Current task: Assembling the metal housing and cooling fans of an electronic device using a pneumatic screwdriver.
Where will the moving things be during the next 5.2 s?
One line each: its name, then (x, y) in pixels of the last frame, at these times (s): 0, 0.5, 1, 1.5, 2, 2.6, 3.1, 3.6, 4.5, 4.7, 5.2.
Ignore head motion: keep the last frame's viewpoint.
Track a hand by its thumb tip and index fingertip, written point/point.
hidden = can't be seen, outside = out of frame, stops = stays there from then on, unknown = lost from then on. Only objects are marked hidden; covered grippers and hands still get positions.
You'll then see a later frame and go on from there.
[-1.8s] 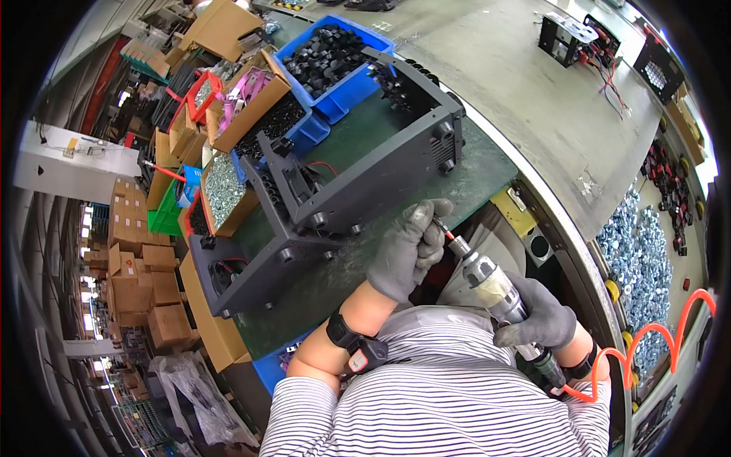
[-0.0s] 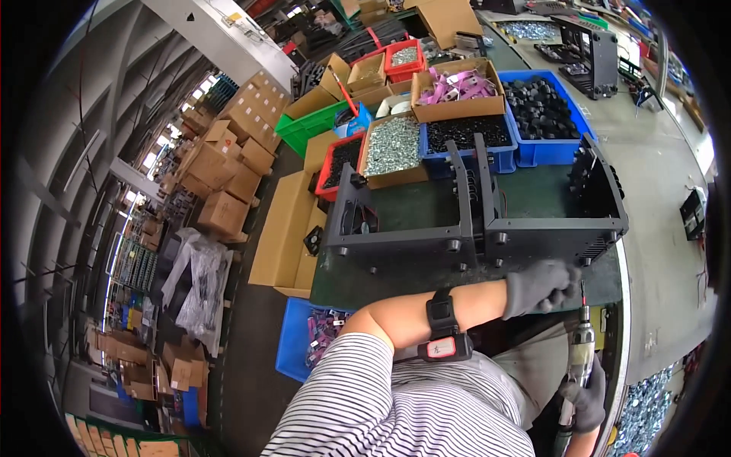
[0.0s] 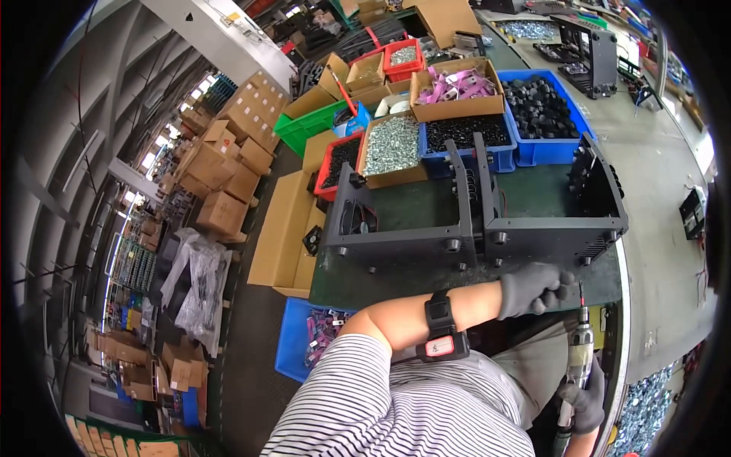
pneumatic screwdriver: (579, 360) (559, 368) (560, 371) (561, 376) (571, 364) (588, 334) (586, 328) (586, 336) (587, 331) stops
black metal housing: (551, 223) (551, 223) (551, 223) (551, 223) (551, 223) (558, 222) (558, 224) (551, 230) (543, 234) stops
left hand: (565, 275)/(573, 277) (541, 273)/(551, 273) (547, 273)/(557, 281) (554, 279)/(566, 280) (561, 289)/(559, 298) (555, 244)/(546, 231) (539, 239)/(541, 229) (578, 245)/(567, 223) (558, 240)/(568, 230) (554, 236)/(563, 233) (547, 231)/(551, 237)
right hand: (563, 392)/(575, 350) (536, 402)/(553, 355) (536, 409)/(552, 357) (537, 413)/(552, 365) (550, 396)/(563, 357) (573, 352)/(578, 326) (572, 345)/(579, 320) (567, 352)/(583, 323) (571, 348)/(581, 320) stops

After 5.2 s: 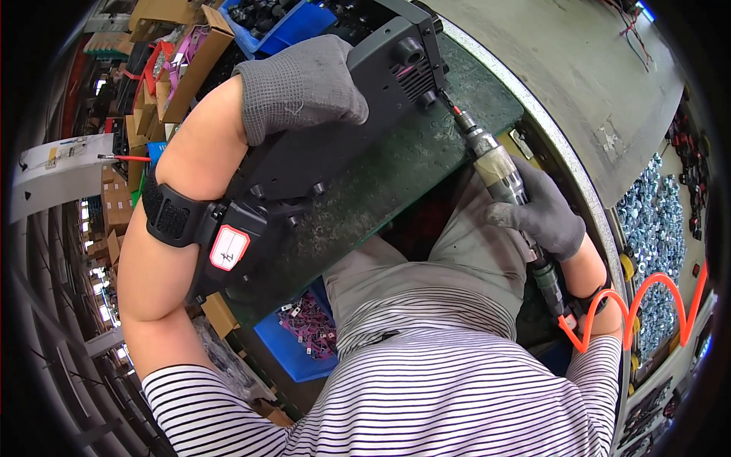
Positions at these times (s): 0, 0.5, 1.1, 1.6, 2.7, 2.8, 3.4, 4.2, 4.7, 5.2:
pneumatic screwdriver: (503, 181) (500, 181) (500, 189) (494, 214) (384, 310) (382, 311) (350, 302) (359, 278) (389, 299) (396, 293)
black metal housing: (337, 126) (334, 120) (341, 86) (325, 94) stops
black metal housing: (257, 234) (257, 234) (257, 234) (257, 234) (257, 234) (257, 234) (257, 234) (230, 216) (232, 233) (232, 233)
left hand: (344, 116)/(358, 117) (356, 107)/(363, 109) (369, 102)/(339, 85) (389, 100)/(389, 94) (292, 239)/(317, 235) (292, 239)/(317, 235) (215, 259)/(220, 253) (225, 215)/(229, 236) (309, 250)/(326, 248) (300, 217)/(320, 208)
right hand: (488, 217)/(489, 170) (484, 210)/(487, 169) (485, 222)/(484, 175) (481, 251)/(480, 199) (385, 364)/(376, 296) (384, 365)/(375, 297) (352, 365)/(352, 288) (356, 336)/(367, 257) (390, 363)/(386, 272) (398, 352)/(385, 281)

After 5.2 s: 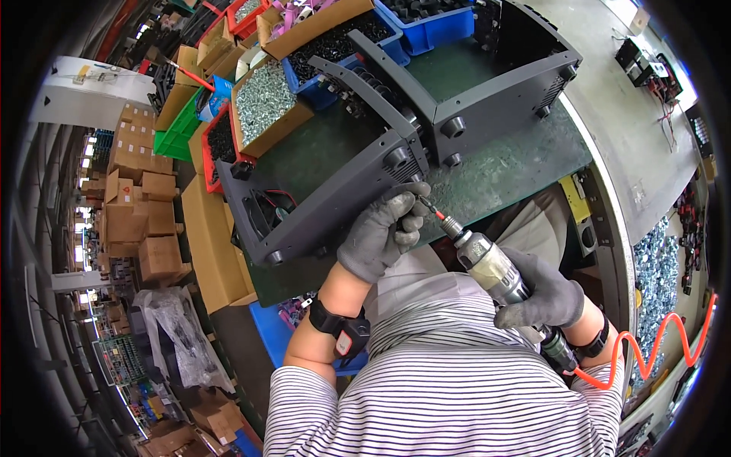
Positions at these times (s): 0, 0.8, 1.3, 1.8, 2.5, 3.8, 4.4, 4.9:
pneumatic screwdriver: (498, 275) (493, 289) (494, 249) (485, 244) (479, 260) (492, 288) stops
left hand: (403, 190)/(422, 188) (412, 202)/(407, 229) (392, 172)/(361, 137) (376, 187)/(371, 175) (383, 192)/(380, 177) (395, 201)/(416, 215) (415, 203)/(423, 229) (407, 197)/(435, 201)
right hand: (496, 330)/(480, 266) (498, 345)/(478, 281) (489, 296)/(476, 238) (479, 286)/(467, 236) (472, 306)/(471, 248) (491, 338)/(477, 274) stops

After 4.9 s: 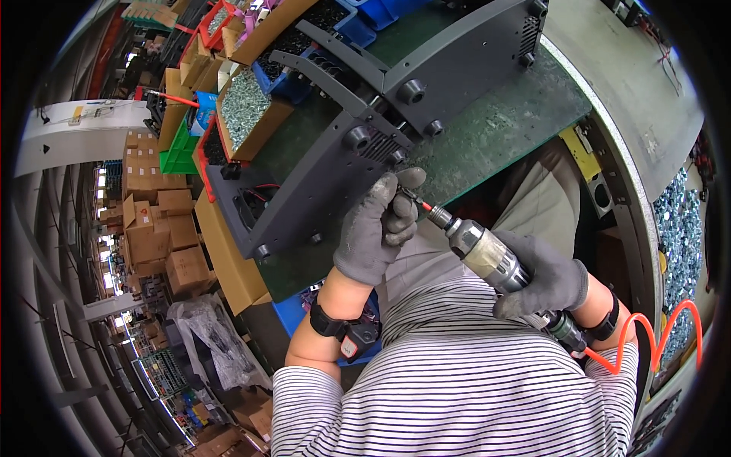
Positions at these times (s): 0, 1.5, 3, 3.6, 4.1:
pneumatic screwdriver: (493, 262) (474, 221) (472, 219) stops
left hand: (386, 176)/(419, 176) (348, 183)/(345, 167) (364, 154)/(348, 148) (369, 152)/(353, 146) (354, 160)/(353, 141)
right hand: (497, 319)/(478, 253) (467, 254)/(461, 216) (463, 271)/(461, 210) (466, 270)/(463, 206) (480, 252)/(458, 207)

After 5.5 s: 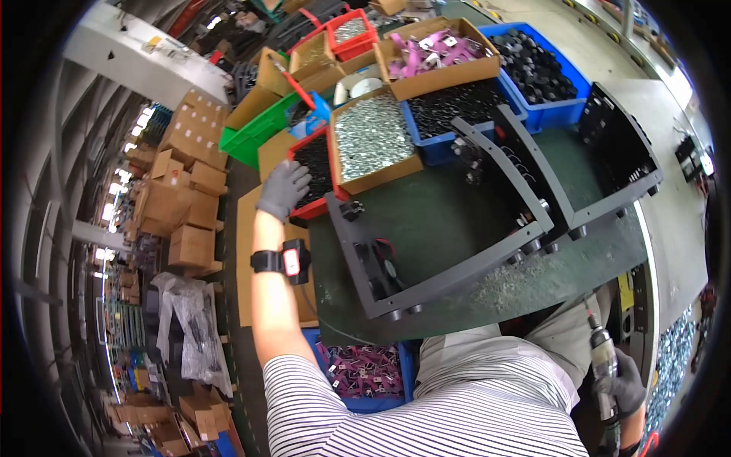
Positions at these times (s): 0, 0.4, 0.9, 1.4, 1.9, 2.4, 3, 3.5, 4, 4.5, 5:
pneumatic screwdriver: (604, 363) (639, 383) (653, 329) stops
black metal housing: (594, 183) (594, 183) (594, 183) (611, 224) (692, 204) (703, 195) (703, 195) (646, 81) outside stops
black metal housing: (445, 251) (445, 251) (445, 251) (429, 235) (643, 156) (664, 144) (661, 117) (594, 30) outside stops
gray conveyor pallet: (674, 206) (674, 206) (674, 206) (674, 206) (674, 206) (674, 206) (673, 192) (617, 97) outside stops
left hand: (289, 156)/(303, 164) (296, 171)/(294, 163) (312, 213)/(326, 192) (311, 204)/(329, 197) (585, 109)/(559, 111) (657, 68)/(655, 66) (538, 184)/(540, 155) (536, 182)/(537, 156) stops
right hand: (595, 388)/(597, 352) (632, 369)/(629, 366) (629, 293)/(640, 264) (649, 260)/(657, 234) (706, 249)/(704, 237) (696, 282)/(706, 269) (664, 300)/(661, 293) (633, 174)/(631, 167) (686, 256)/(690, 245) (690, 265)/(693, 254) (675, 257)/(677, 256)

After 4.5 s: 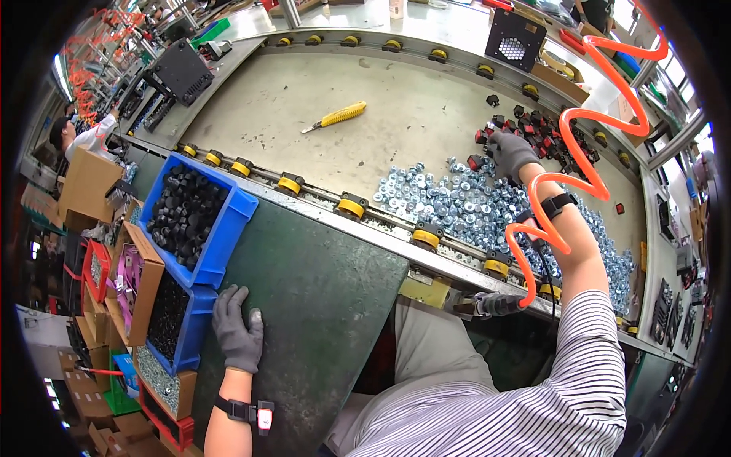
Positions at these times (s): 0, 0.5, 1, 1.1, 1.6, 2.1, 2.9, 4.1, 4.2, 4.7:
gray conveyor pallet: (672, 274) (672, 274) (672, 274) (672, 274) (672, 274) (672, 274) (672, 274) (628, 242) (621, 237) (559, 210)
red and black rocker switches: (493, 149) (475, 157) (482, 184) (444, 204) (353, 268) (262, 300) (256, 300) (266, 303) (265, 304) (275, 307)
left hand: (257, 311)/(243, 292) (259, 310)/(247, 291) (286, 283)/(272, 260) (349, 236)/(347, 217) (339, 257)/(344, 228) (247, 294)/(250, 271) (243, 296)/(247, 271) (255, 304)/(256, 277) (254, 304)/(255, 278) (264, 305)/(263, 279)
right hand: (498, 155)/(492, 142) (474, 170)/(477, 164) (482, 189)/(476, 175) (445, 219)/(435, 181) (483, 222)/(480, 192) (546, 227)/(554, 212) (605, 250)/(603, 246) (578, 267)/(585, 268) (571, 260)/(579, 264) (622, 280)/(626, 281)

